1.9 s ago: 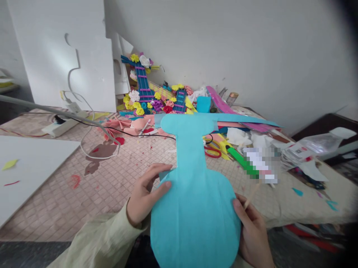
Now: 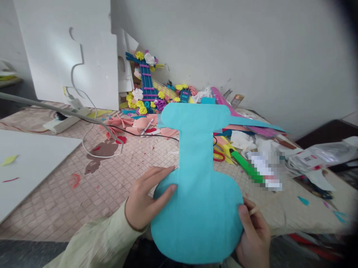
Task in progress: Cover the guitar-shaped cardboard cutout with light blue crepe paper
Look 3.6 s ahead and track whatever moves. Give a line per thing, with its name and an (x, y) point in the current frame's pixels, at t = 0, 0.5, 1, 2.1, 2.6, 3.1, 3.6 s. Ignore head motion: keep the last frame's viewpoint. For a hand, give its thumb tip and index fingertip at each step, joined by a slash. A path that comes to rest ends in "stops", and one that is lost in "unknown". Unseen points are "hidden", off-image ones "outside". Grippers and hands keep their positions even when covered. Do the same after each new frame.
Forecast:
guitar-shaped cutout covered in light blue crepe paper: (197, 188) (198, 188) (198, 187) (200, 186) (167, 189) stops
thin wooden stick: (257, 208) (259, 208) (261, 208) (265, 207) (225, 188) hidden hidden
left hand: (173, 187)/(178, 169) (173, 191)/(179, 174) (172, 192)/(175, 178) (170, 204)/(182, 180) (147, 171)/(148, 165) stops
right hand: (240, 205)/(238, 200) (241, 206)/(240, 201) (241, 207)/(240, 202) (244, 209)/(242, 204) (224, 188)/(217, 185) (226, 162)/(220, 156) (204, 148)/(192, 145)

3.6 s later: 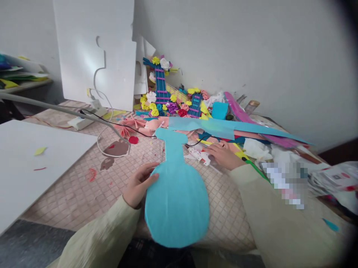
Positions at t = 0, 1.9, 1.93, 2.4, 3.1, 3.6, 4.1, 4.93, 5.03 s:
white hot glue gun: (200, 156) (216, 158) (217, 160) (210, 167) (208, 172) (210, 173) stops
right hand: (214, 154)/(202, 150) (211, 165)/(210, 162) (211, 165)/(210, 162) (211, 164)/(208, 167) (211, 167)/(207, 170) stops

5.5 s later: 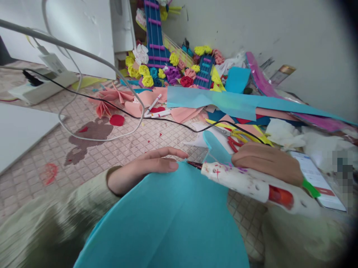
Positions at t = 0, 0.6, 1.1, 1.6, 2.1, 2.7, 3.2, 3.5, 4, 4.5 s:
guitar-shaped cutout covered in light blue crepe paper: (175, 208) (187, 205) (183, 211) (174, 215) (176, 218) (172, 223) stops
thin wooden stick: hidden hidden hidden hidden (292, 192) (240, 197) (225, 190) (222, 193) (223, 196) (223, 198)
white hot glue gun: (254, 186) (264, 132) (201, 122) (199, 130) stops
left hand: (177, 166)/(187, 157) (179, 176)/(179, 162) (167, 196)/(178, 170) (168, 192)/(178, 170) (169, 186)/(179, 158) (165, 181)/(178, 160) stops
right hand: (247, 172)/(236, 174) (247, 138)/(244, 123) (207, 119)/(197, 116) (221, 122)/(207, 118) (274, 181)/(267, 178) (227, 187)/(220, 185) (213, 183)/(205, 181) (212, 188)/(203, 184) (218, 194)/(202, 185) (220, 195)/(202, 187)

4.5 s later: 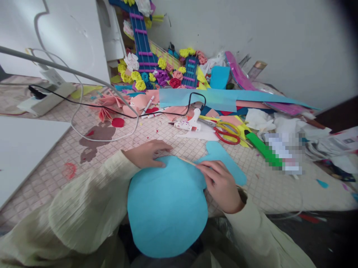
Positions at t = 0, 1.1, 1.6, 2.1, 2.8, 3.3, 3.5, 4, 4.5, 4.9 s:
thin wooden stick: (210, 172) hidden (236, 174) (250, 155) (232, 170) (212, 189) (210, 194) (215, 194) (208, 193) (208, 195)

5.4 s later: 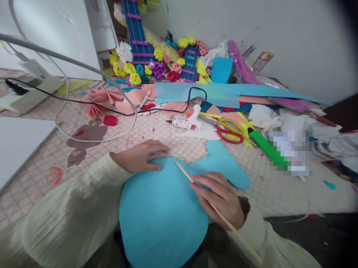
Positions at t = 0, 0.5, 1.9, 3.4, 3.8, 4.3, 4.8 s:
thin wooden stick: (212, 205) (213, 205) (215, 208) (214, 210) (212, 208) (308, 196) (283, 172)
left hand: (162, 168)/(170, 152) (162, 168)/(170, 153) (162, 168)/(169, 152) (161, 168)/(170, 153) (162, 169)/(170, 152) (158, 169)/(172, 155) (155, 171)/(179, 162)
right hand: (200, 191)/(190, 187) (201, 191)/(191, 186) (204, 192)/(193, 187) (200, 191)/(190, 190) (199, 192)/(188, 191) (272, 188)/(262, 180) (270, 166)/(261, 162)

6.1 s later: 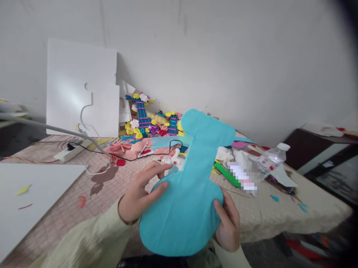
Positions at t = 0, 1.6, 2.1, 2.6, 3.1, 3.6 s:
guitar-shaped cutout covered in light blue crepe paper: (189, 190) hidden (185, 169) (182, 169) (176, 176) (172, 174)
left hand: (166, 181)/(175, 167) (162, 148)/(152, 125) (176, 155)/(155, 134) (174, 154)/(158, 129) (175, 160)/(162, 133) (171, 158)/(160, 131)

